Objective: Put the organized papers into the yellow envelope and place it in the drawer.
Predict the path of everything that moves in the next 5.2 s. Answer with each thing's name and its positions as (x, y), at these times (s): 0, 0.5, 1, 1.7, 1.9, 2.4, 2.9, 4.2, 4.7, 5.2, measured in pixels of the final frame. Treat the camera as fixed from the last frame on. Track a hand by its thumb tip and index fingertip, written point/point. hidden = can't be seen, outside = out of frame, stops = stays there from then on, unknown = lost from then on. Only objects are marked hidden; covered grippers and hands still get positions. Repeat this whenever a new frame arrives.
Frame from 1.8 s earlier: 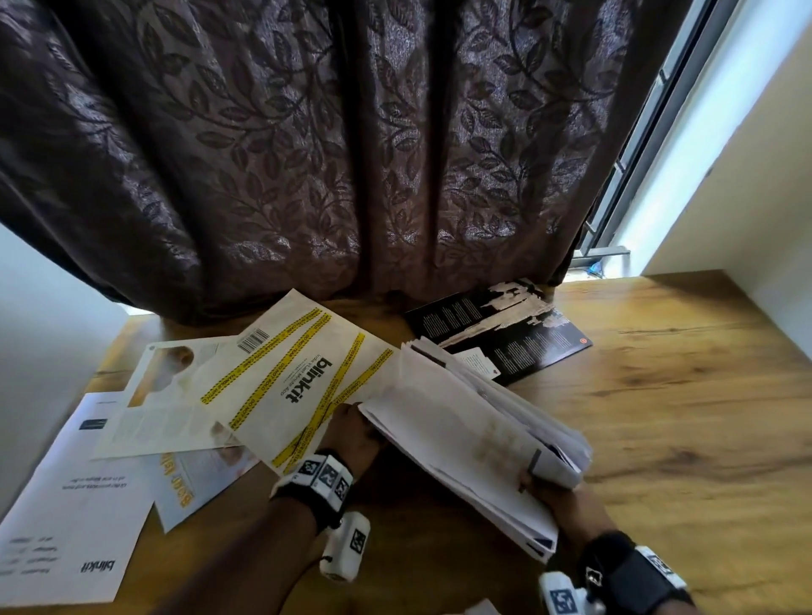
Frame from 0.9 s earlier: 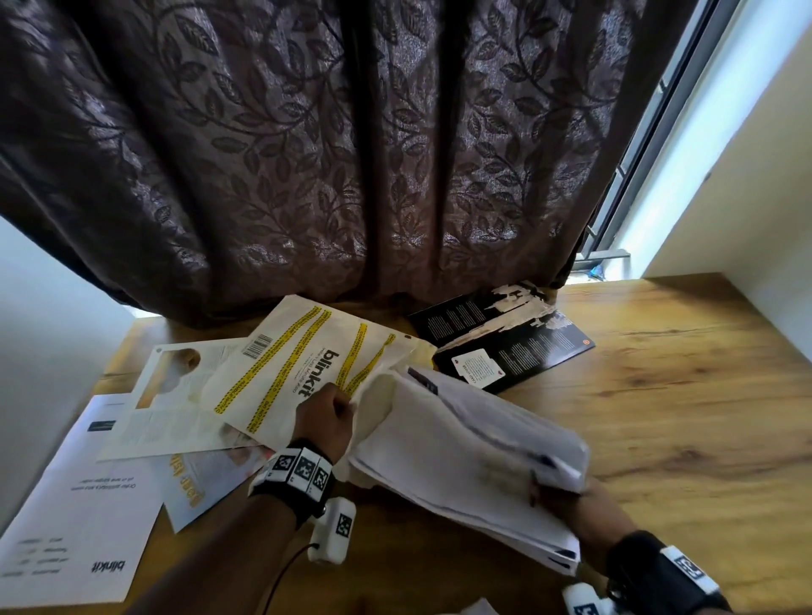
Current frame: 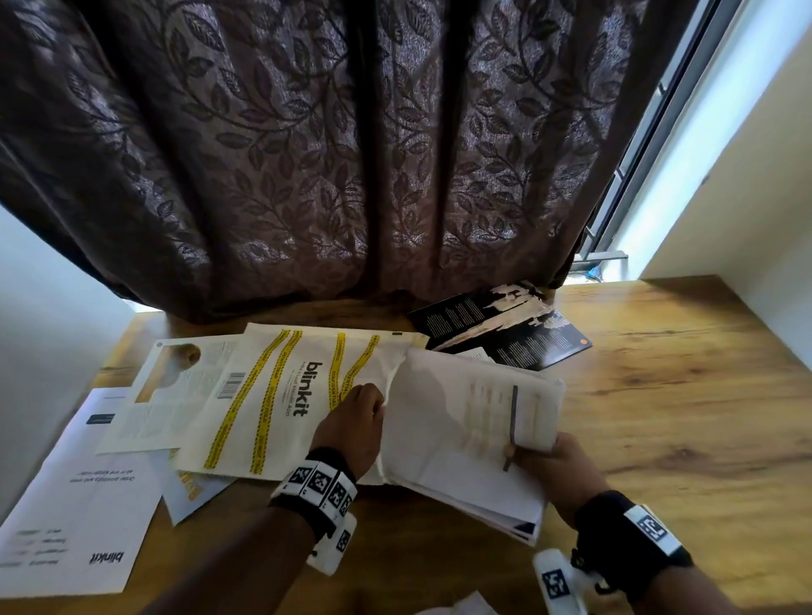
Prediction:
stack of white papers: (467, 434) (472, 416) hidden hidden hidden hidden hidden hidden hidden hidden
white and yellow blinkit envelope: (294, 403) (388, 382) (449, 388) (448, 398) (452, 400) (449, 404) (447, 422) (449, 448) (567, 544) outside
left hand: (383, 405)/(378, 406) (445, 412)/(443, 414) (422, 410)/(432, 400) (490, 498)/(480, 466) (467, 468)/(463, 458) (455, 485)/(446, 473) (442, 493)/(362, 442) (402, 437)/(422, 418) (516, 514)/(525, 471) outside
right hand: (505, 453)/(503, 444) (469, 416)/(464, 419) (461, 422)/(461, 415) (544, 449)/(546, 447) (528, 465)/(523, 460) (525, 479)/(511, 439) (533, 437)/(545, 411) outside/(557, 598) outside outside

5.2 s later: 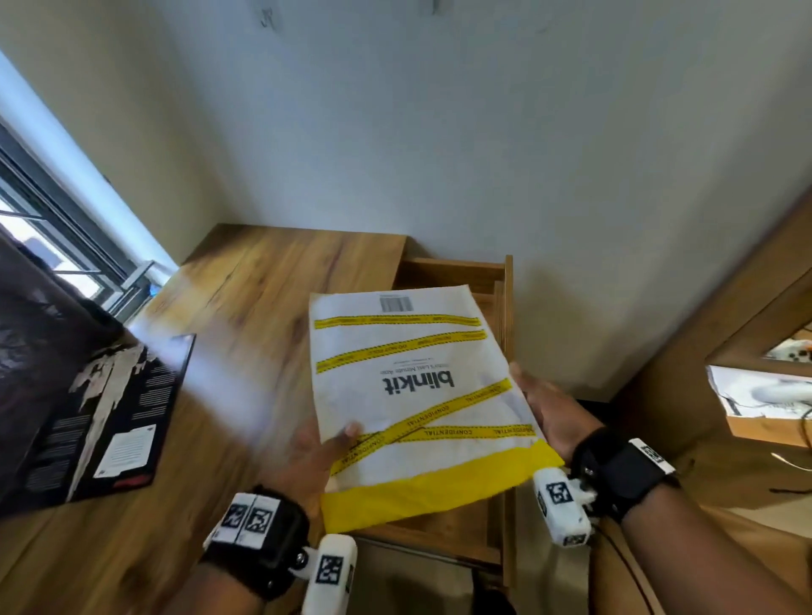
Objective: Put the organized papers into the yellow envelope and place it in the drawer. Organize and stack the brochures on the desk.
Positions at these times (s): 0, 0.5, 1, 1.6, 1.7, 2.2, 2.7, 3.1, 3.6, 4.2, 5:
white and yellow blinkit envelope: (416, 399) (477, 396) (399, 392) (387, 397) (387, 397) hidden hidden hidden hidden hidden hidden
black skyscraper brochure: (101, 416) (101, 416) (101, 416) (101, 416) (101, 416) (101, 416) (101, 416) (101, 416) (101, 416) (106, 421) (177, 535)
wooden desk drawer: (463, 399) (463, 399) (463, 399) (417, 399) (409, 402) (349, 394) hidden hidden hidden hidden hidden
left hand: (359, 420)/(347, 403) (347, 445)/(341, 422) (325, 469)/(315, 430) (325, 462)/(314, 426) (321, 463)/(312, 429) (310, 479)/(302, 445) (293, 496)/(290, 457) (283, 487)/(286, 457) (152, 465)/(154, 458) (141, 515)/(116, 511) (189, 606)/(91, 573)
right hand: (510, 370)/(483, 379) (529, 402)/(523, 375) (445, 410)/(452, 389) (481, 389)/(517, 388) (468, 385)/(503, 387) (376, 397)/(386, 400) (355, 395)/(367, 396) (333, 364)/(333, 361) (189, 371)/(184, 373) (167, 415)/(171, 417) (202, 580)/(108, 551)

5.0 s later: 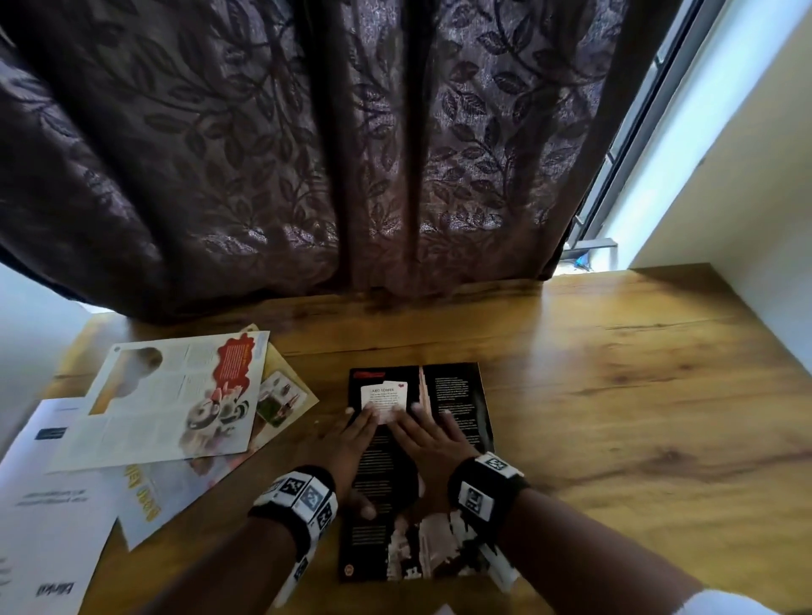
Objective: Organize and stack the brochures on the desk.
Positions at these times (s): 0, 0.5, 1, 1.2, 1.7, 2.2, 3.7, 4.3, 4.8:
white brochure with red patch: (167, 397) (167, 397) (167, 397) (167, 397) (78, 420) (59, 408) (432, 454) (423, 466) (425, 469)
left hand: (376, 518)/(376, 411) (377, 521)/(374, 406) (361, 475)/(330, 413) (252, 457)/(233, 429) (92, 445)/(46, 454) (71, 431)/(56, 426) (343, 461)/(336, 410) (362, 498)/(345, 419) (358, 503)/(353, 421)
right hand: (396, 522)/(392, 417) (496, 540)/(470, 428) (446, 506)/(443, 414) (370, 488)/(370, 424) (235, 477)/(236, 429) (239, 475)/(236, 432) (484, 435)/(493, 422) (469, 448)/(481, 430) (464, 448)/(483, 414)

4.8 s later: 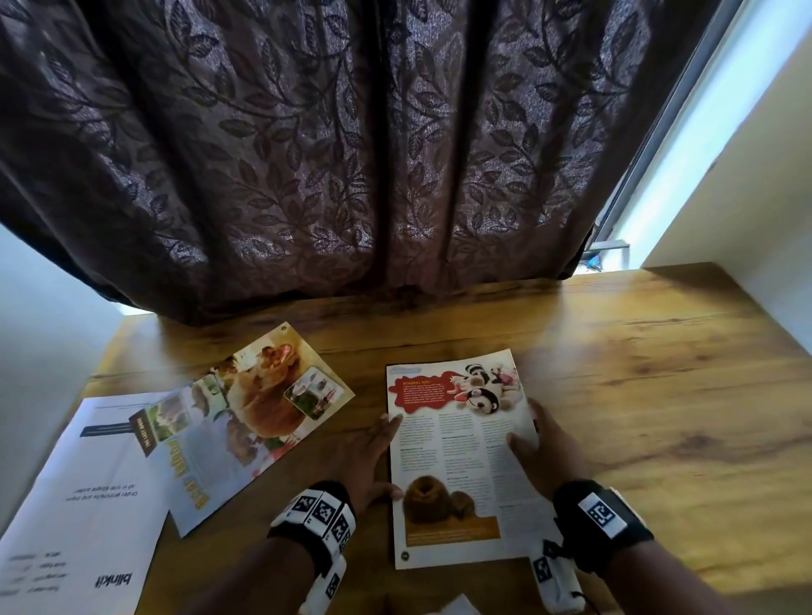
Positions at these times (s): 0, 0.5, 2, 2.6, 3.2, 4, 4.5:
white brochure with red patch: (467, 457) (470, 433) stops
Bear Island brochure: (236, 422) (236, 422) (236, 422) (219, 419) (344, 357) (472, 431) (474, 447)
left hand: (405, 491)/(394, 413) (400, 487)/(398, 421) (209, 476)/(205, 441) (197, 495)/(205, 456) (257, 392)/(276, 414) (395, 389)/(396, 377) (400, 432)/(392, 405)
right hand: (503, 436)/(519, 404) (395, 452)/(393, 403) (352, 419)/(365, 377) (294, 409)/(321, 399) (429, 398)/(431, 385) (563, 454)/(557, 444) (542, 484)/(548, 472)

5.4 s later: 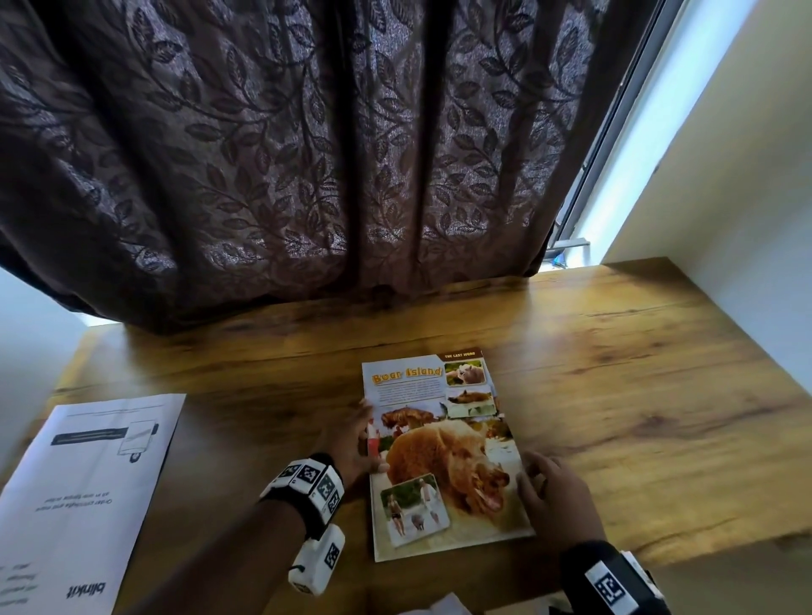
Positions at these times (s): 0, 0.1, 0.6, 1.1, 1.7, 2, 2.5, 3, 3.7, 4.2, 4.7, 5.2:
Bear Island brochure: (441, 450) (441, 450) (433, 435) (433, 435) (433, 435) (433, 435) (433, 435) (433, 435) (433, 435) (433, 435) (433, 435) hidden
white blinkit printed sheet: (82, 501) (82, 501) (82, 501) (82, 501) (82, 501) (104, 499) (168, 496) (216, 471) (421, 417) (440, 444) stops
left hand: (387, 469)/(371, 406) (389, 472)/(372, 404) (382, 468)/(387, 432) (385, 467)/(370, 398) (255, 455)/(237, 419) (71, 510)/(29, 486) (105, 544)/(60, 476) (149, 480)/(143, 441) (312, 397)/(296, 357) (398, 475)/(392, 417) (413, 473)/(383, 409) (402, 472)/(383, 406)
right hand: (519, 476)/(520, 454) (516, 477)/(517, 451) (392, 474)/(381, 411) (505, 510)/(497, 405) (379, 479)/(375, 414) (217, 519)/(216, 476) (184, 528)/(174, 484) (220, 494)/(224, 451) (447, 388)/(461, 382) (481, 422)/(486, 410) (495, 429)/(490, 405) (496, 431)/(490, 405)

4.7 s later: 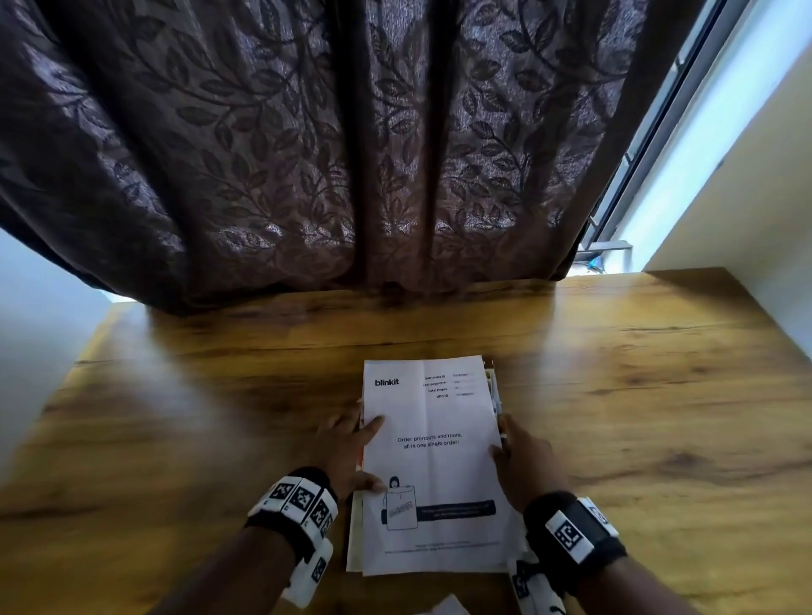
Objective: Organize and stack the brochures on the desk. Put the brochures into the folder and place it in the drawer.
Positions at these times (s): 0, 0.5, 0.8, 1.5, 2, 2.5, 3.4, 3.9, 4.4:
left hand: (399, 486)/(379, 412) (389, 482)/(379, 408) (384, 483)/(381, 410) (376, 512)/(376, 412) (148, 577)/(127, 575) outside unknown
right hand: (495, 447)/(493, 421) (495, 450)/(492, 421) (408, 472)/(417, 410) (479, 522)/(488, 407) outside/(370, 475) outside outside outside outside

